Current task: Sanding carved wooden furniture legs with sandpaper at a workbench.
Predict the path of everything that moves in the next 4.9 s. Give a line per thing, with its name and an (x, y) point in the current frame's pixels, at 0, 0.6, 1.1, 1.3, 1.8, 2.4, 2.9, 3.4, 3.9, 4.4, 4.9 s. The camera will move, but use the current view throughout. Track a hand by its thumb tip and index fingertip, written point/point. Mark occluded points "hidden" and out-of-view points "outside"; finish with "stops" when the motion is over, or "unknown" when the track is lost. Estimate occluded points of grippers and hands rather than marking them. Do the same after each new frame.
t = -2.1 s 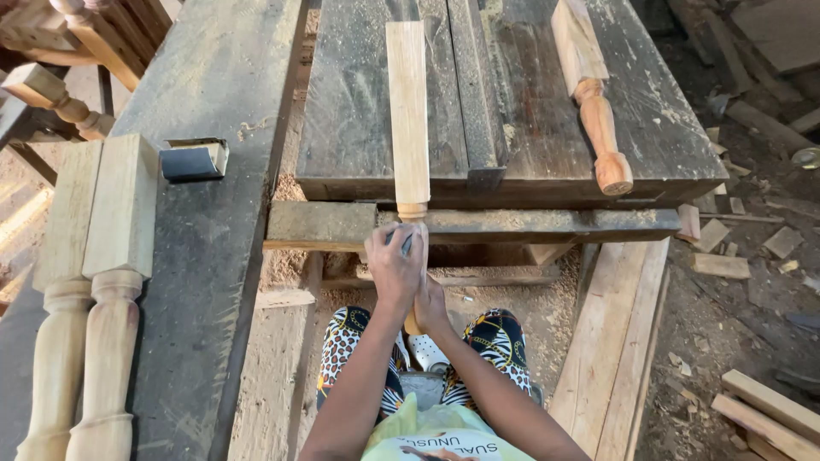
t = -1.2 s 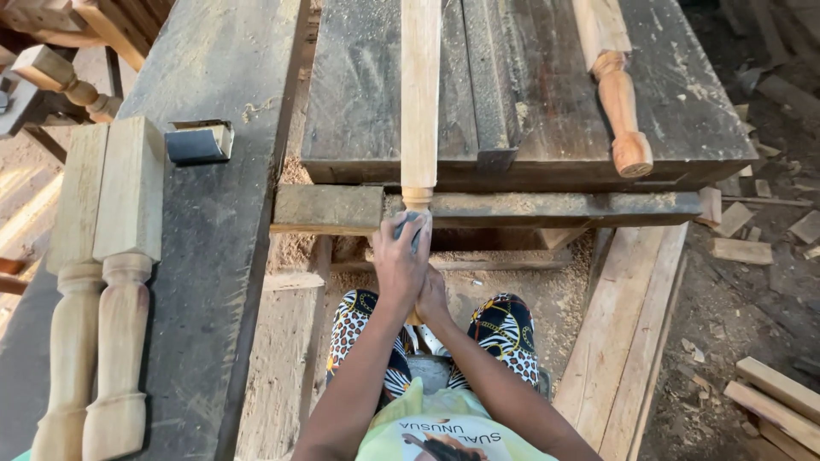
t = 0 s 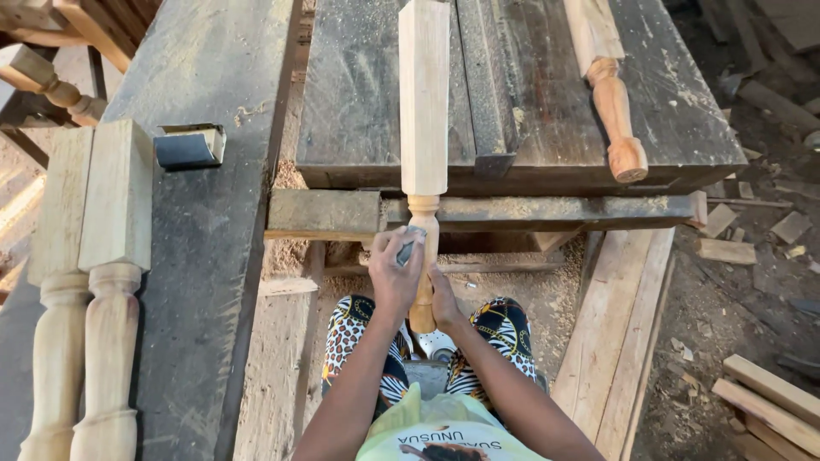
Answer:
pale carved wooden furniture leg: (424, 173) (436, 176) (448, 180) (447, 180) (452, 180) (457, 184) (447, 184) stops
small folded gray sandpaper piece: (407, 247) (419, 236) (409, 224) (422, 229) (419, 221) (420, 219) (424, 223) (439, 242) (443, 248) (443, 240) (442, 241)
left hand: (419, 241)/(415, 234) (433, 231)/(429, 222) (427, 217)/(431, 214) (424, 216)/(431, 218) (439, 215)/(436, 214) (442, 213)/(442, 214) (423, 207)/(426, 208) (453, 245)/(450, 231) (456, 249)/(453, 238) (456, 240)/(453, 228) (460, 250)/(457, 237)
right hand: (436, 263)/(413, 265) (453, 260)/(421, 281) (473, 251)/(439, 285) (474, 250)/(439, 284) (473, 254)/(434, 282) (482, 255)/(446, 286) (473, 254)/(439, 286) (463, 254)/(428, 251) (466, 257)/(434, 250) (463, 256)/(427, 255) (459, 256)/(429, 249)

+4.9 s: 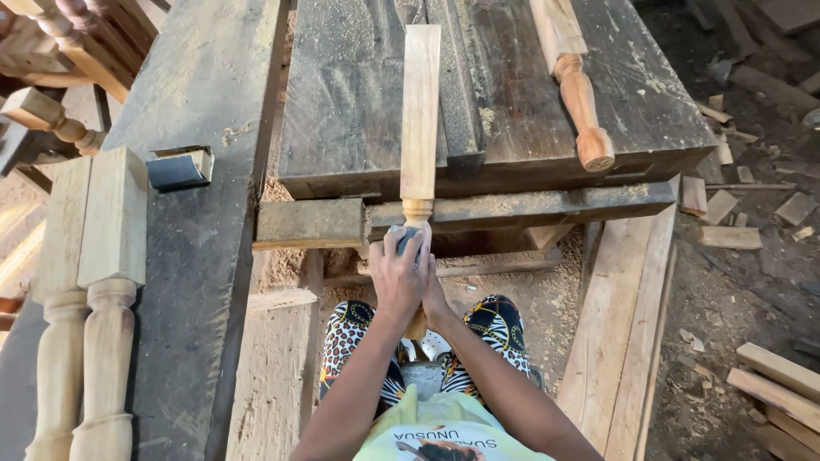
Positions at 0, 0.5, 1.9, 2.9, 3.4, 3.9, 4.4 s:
pale carved wooden furniture leg: (418, 183) (407, 183) (398, 184) (401, 179) (412, 190) (394, 177) (394, 177)
small folded gray sandpaper piece: (407, 239) (398, 245) (387, 242) (386, 242) (391, 255) (384, 231) (385, 240)
left hand: (425, 247)/(421, 234) (412, 246)/(408, 236) (402, 242)/(398, 232) (400, 238)/(393, 230) (406, 255)/(402, 241) (394, 226)/(389, 216) (395, 231)/(389, 221)
right hand: (434, 257)/(407, 252) (416, 268)/(404, 266) (396, 279)/(396, 263) (409, 271)/(395, 262) (424, 255)/(394, 246) (412, 245)/(388, 247) (415, 245)/(400, 263)

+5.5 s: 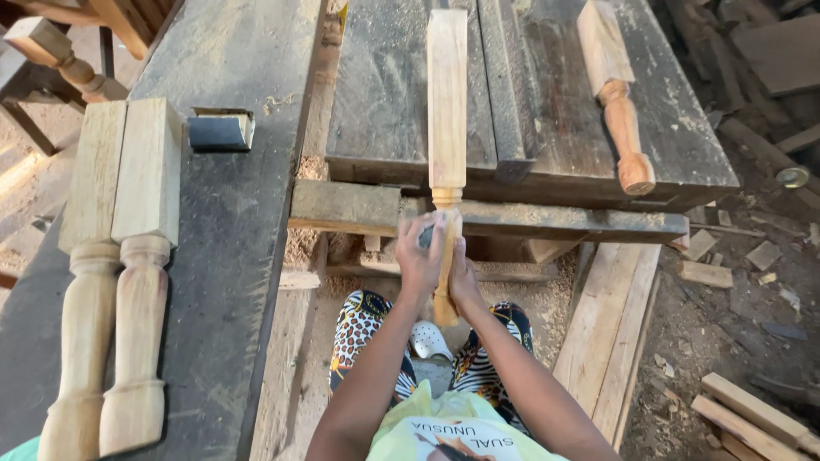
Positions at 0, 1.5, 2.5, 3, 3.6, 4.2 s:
small folded gray sandpaper piece: (427, 236) (446, 232) (450, 227) (421, 288) (411, 282) (413, 285)
left hand: (438, 226)/(437, 218) (462, 237)/(458, 224) (464, 233)/(459, 221) (416, 287)/(417, 277) (398, 274)/(410, 268) (399, 279)/(411, 271)
right hand: (462, 241)/(436, 259) (466, 239)/(438, 240) (468, 239)/(432, 243) (452, 211)/(441, 219) (454, 204)/(436, 211) (422, 225)/(425, 227)

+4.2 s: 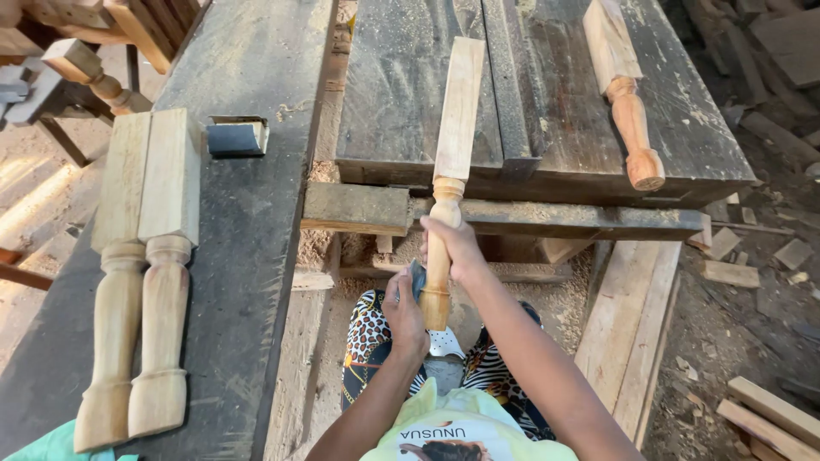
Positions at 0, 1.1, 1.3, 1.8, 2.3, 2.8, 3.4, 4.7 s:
pale carved wooden furniture leg: (448, 183) (453, 182) (455, 182) (458, 183) (455, 166) (448, 162) (452, 163) (447, 151)
small folded gray sandpaper piece: (416, 279) (420, 281) (432, 275) (451, 214) (445, 245) (436, 254) (443, 228) (447, 212)
left hand: (403, 273)/(415, 266) (417, 280)/(414, 265) (439, 281)/(431, 260) (466, 228)/(464, 208) (462, 259)/(462, 236) (455, 266)/(453, 243) (461, 239)/(457, 220) (453, 217)/(448, 203)
right hand: (424, 221)/(428, 224) (462, 250)/(433, 252) (465, 248)/(432, 249) (463, 247)/(432, 243) (464, 230)/(432, 234) (456, 230)/(425, 234) (462, 230)/(436, 228) (449, 235)/(439, 233)

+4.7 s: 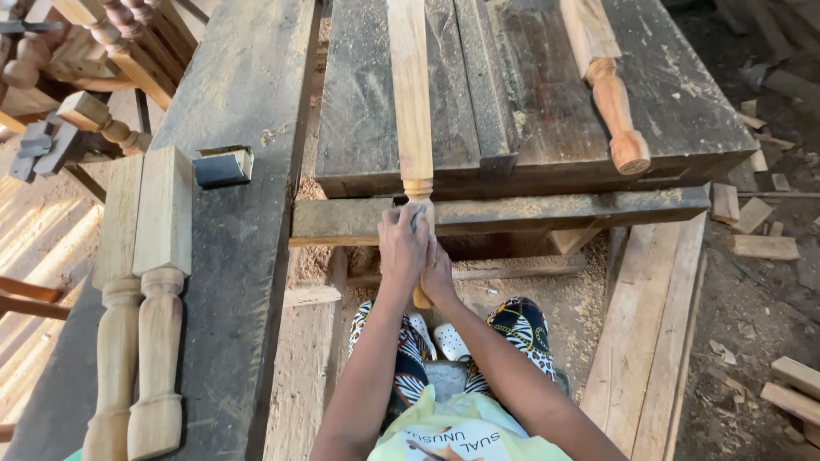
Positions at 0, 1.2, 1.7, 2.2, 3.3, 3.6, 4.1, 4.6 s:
pale carved wooden furniture leg: (415, 156) (414, 163) (414, 161) (418, 156) (419, 159) (431, 164) stops
small folded gray sandpaper piece: (415, 218) (400, 224) (395, 224) (393, 215) (398, 210) (412, 261) (418, 210) (420, 215)
left hand: (421, 223)/(415, 209) (407, 219)/(404, 210) (400, 220)/(398, 214) (399, 211)/(400, 204) (406, 213)/(402, 199) (424, 268)/(420, 250) (427, 214)/(421, 199) (426, 222)/(421, 207)
right hand: (426, 239)/(419, 238) (433, 239)/(415, 256) (434, 233)/(414, 257) (433, 235)/(417, 260) (436, 229)/(421, 233) (454, 231)/(425, 243) (449, 235)/(423, 252) (454, 239)/(430, 248)

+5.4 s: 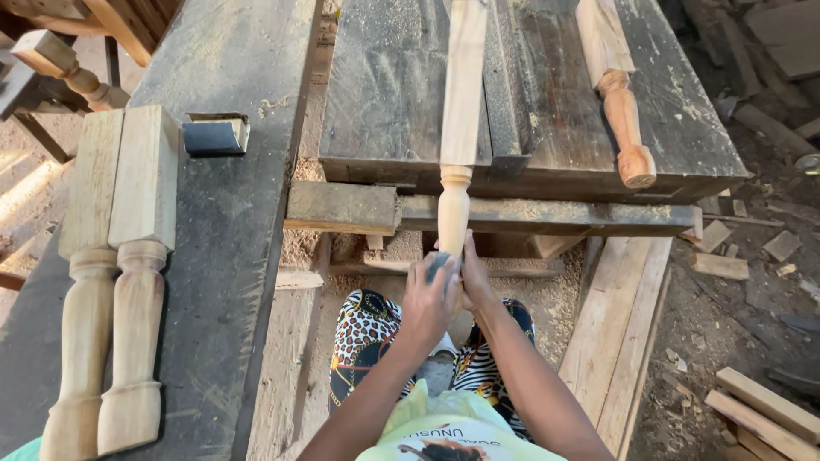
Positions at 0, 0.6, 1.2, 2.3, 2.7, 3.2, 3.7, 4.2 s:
pale carved wooden furniture leg: (457, 156) (460, 165) (459, 162) (448, 150) (433, 151) (440, 151) (450, 156) (460, 159)
small folded gray sandpaper piece: (438, 266) (440, 263) (436, 261) (427, 247) (417, 217) (420, 243) (436, 208) (444, 207)
left hand: (454, 271)/(451, 250) (457, 279)/(454, 256) (454, 273)/(450, 253) (440, 258)/(436, 238) (441, 228)/(433, 206) (440, 258)/(435, 237) (455, 221)/(449, 198) (464, 222)/(459, 199)
right hand: (471, 233)/(439, 239) (469, 239)/(440, 240) (471, 233)/(440, 244) (471, 218)/(437, 229) (455, 221)/(429, 216) (459, 223)/(426, 233) (465, 227)/(438, 225) (472, 226)/(442, 222)

